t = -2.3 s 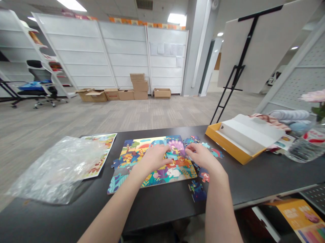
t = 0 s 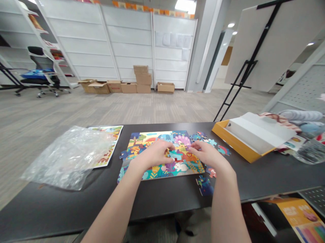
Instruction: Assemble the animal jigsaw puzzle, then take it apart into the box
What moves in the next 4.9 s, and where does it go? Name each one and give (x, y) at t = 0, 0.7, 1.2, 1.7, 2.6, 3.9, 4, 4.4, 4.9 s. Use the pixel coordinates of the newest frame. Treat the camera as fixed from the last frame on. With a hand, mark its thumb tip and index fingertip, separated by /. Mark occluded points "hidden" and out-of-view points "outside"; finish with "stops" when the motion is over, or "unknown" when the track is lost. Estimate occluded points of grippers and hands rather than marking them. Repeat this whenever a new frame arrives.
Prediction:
teal jigsaw piece with red and white markings: (176, 155) (181, 157) stops
dark teal patterned jigsaw piece: hidden hidden hidden hidden hidden (228, 146) (228, 149) (220, 146) hidden
left hand: (172, 160)/(174, 152) (183, 161)/(183, 159) (182, 160)/(183, 157) (180, 159)/(182, 158) (177, 152)/(177, 153) (177, 149)/(178, 149) (177, 149)/(178, 149) (178, 149)/(177, 150) (176, 147)/(176, 147)
right hand: (189, 148)/(190, 150) (190, 149)/(191, 151) (191, 149)/(192, 151) (192, 149)/(193, 151) (230, 151)/(225, 152) (227, 150)/(227, 143) (231, 153)/(229, 146) (218, 143)/(220, 142) (211, 145)/(214, 138)

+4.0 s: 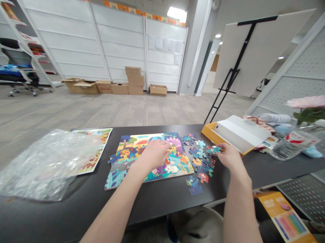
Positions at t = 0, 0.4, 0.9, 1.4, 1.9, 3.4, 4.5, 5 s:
dark teal patterned jigsaw piece: (216, 149) (209, 146) hidden hidden hidden hidden hidden hidden
light turquoise jigsaw piece: (201, 144) (201, 144) (203, 142) (206, 145) (216, 152) stops
blue jigsaw piece: hidden hidden hidden hidden hidden (190, 141) (171, 145) (157, 141)
left hand: (168, 151)/(169, 152) (169, 151)/(168, 152) (168, 150)/(168, 149) (167, 150)/(168, 148) (166, 150)/(166, 149) (161, 143)/(160, 145) (169, 156)/(174, 142) (153, 146)/(157, 139)
right hand: (219, 153)/(217, 147) (207, 144)/(208, 143) (201, 146)/(203, 140) (211, 144)/(206, 141) (193, 142)/(193, 139) (190, 143)/(194, 142) (177, 149)/(177, 145) (180, 144)/(180, 140)

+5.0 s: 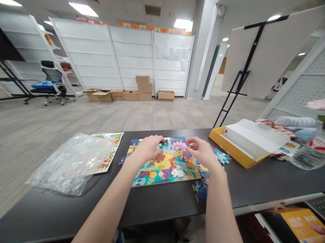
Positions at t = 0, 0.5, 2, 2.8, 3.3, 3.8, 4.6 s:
light turquoise jigsaw piece: (223, 158) (223, 158) (223, 158) (223, 158) (223, 158) (221, 157) (204, 153)
left hand: (159, 149)/(163, 143) (166, 149)/(168, 146) (165, 148)/(169, 147) (165, 148)/(169, 147) (162, 143)/(163, 141) (143, 148)/(144, 146) (159, 155)/(161, 154)
right hand: (186, 148)/(186, 145) (187, 146)/(186, 146) (193, 152)/(188, 152) (229, 151)/(223, 149) (229, 159)/(225, 157) (220, 161)/(225, 158) (208, 152)/(207, 150)

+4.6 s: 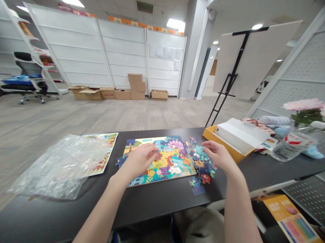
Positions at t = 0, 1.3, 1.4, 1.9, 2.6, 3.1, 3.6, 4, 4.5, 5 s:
light turquoise jigsaw piece: (200, 150) (168, 159) (168, 159) (168, 160) hidden hidden hidden hidden hidden hidden
teal green jigsaw piece: hidden hidden hidden hidden (216, 155) (218, 155) (221, 154) (209, 148) (188, 157) (181, 154)
left hand: (157, 154)/(159, 153) (163, 163)/(164, 163) (163, 163)/(165, 163) (165, 164)/(165, 165) (172, 178)/(171, 166) (172, 178)/(173, 164) (172, 179)/(172, 165) (173, 180)/(172, 165) (173, 180)/(172, 165) (172, 174)/(173, 158)
right hand: (203, 149)/(202, 147) (173, 157)/(171, 156) (173, 157)/(171, 156) (175, 157)/(174, 157) (218, 152)/(215, 151) (221, 156)/(219, 153) (218, 157)/(221, 153) (210, 147)/(210, 145) (190, 155)/(189, 153) (184, 152)/(183, 149)

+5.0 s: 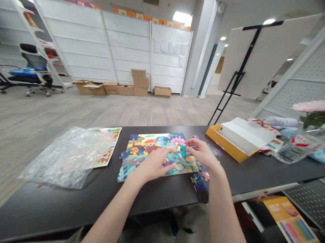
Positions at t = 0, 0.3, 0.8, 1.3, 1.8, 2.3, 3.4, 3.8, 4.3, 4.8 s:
teal green jigsaw piece: (184, 151) (167, 152) (156, 149) (153, 154) (157, 157) (157, 154) (160, 159) stops
left hand: (174, 169)/(175, 154) (168, 156)/(169, 144) (152, 155)/(153, 148) (149, 162)/(154, 149) (154, 163)/(159, 153) (155, 158)/(158, 149) (160, 163)/(162, 160) (158, 162)/(163, 161) (157, 161)/(161, 159) (130, 156)/(130, 147)
right hand: (187, 149)/(186, 146) (168, 151)/(168, 146) (159, 148)/(160, 143) (157, 150)/(159, 145) (171, 150)/(170, 150) (173, 152)/(171, 153) stops

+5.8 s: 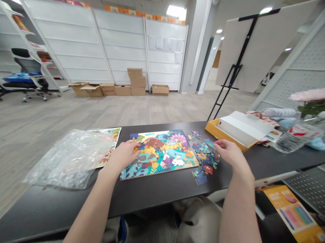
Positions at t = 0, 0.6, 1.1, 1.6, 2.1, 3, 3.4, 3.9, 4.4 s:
dark blue and teal jigsaw piece: hidden hidden hidden hidden (217, 146) (210, 143) (207, 146) (203, 148) (182, 140)
left hand: (139, 150)/(140, 147) (138, 149)/(140, 146) (138, 149)/(140, 146) (138, 148)/(139, 146) (139, 148)/(139, 146) (138, 148)/(139, 145) (138, 148)/(139, 145) (139, 149)/(140, 145) (157, 149)/(160, 146)
right hand: (215, 145)/(213, 146) (198, 146)/(201, 142) (197, 150)/(198, 143) (203, 149)/(200, 143) (218, 147)/(218, 145) (208, 146)/(208, 140) (206, 148)/(203, 146) (204, 148)/(207, 146) (182, 138)/(183, 138)

